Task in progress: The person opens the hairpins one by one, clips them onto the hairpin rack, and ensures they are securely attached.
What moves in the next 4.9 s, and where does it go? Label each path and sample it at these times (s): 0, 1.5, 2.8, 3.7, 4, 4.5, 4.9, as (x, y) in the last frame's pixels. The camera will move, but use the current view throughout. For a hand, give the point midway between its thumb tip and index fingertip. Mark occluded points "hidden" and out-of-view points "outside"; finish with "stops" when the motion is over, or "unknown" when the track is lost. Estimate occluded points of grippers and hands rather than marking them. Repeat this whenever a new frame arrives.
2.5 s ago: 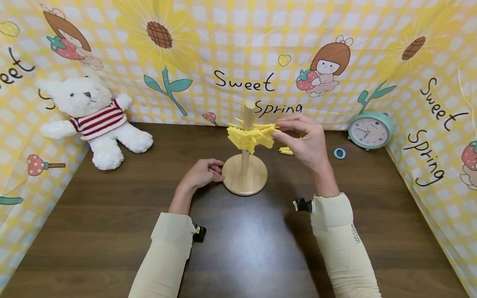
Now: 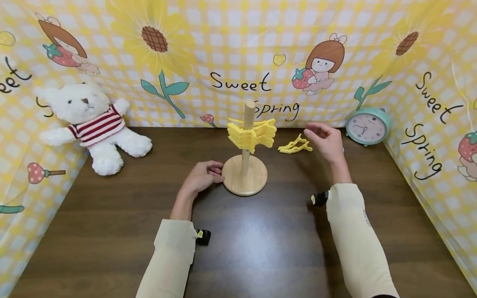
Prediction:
yellow hairpin: (296, 147) (294, 147) (291, 129) (292, 114) (280, 120) (264, 125) (254, 127)
right hand: (298, 128) (297, 148) (296, 131) (301, 116) (291, 119) (277, 125) (269, 126)

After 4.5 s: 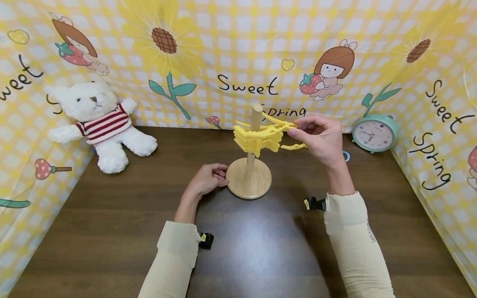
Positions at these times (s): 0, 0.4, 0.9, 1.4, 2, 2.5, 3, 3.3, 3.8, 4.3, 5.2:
yellow hairpin: (270, 128) (260, 130) stops
right hand: (284, 129) (276, 130) (270, 132) (270, 126) (277, 122) (296, 119) (301, 129) (301, 137) (300, 141) stops

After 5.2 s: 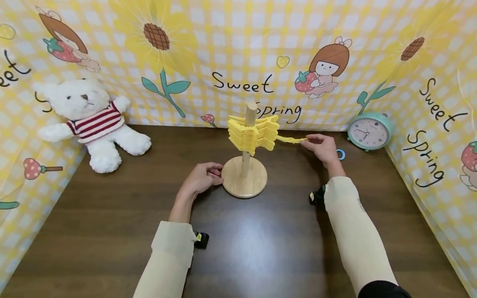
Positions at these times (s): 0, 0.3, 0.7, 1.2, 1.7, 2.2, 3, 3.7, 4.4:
yellow hairpin: (291, 140) (292, 135) (292, 128) (291, 120) (290, 108) (277, 109) (251, 124) (239, 121) (242, 121)
right hand: (295, 140) (295, 135) (295, 128) (300, 121) (301, 111) (294, 109) (273, 118) (264, 121) (265, 115)

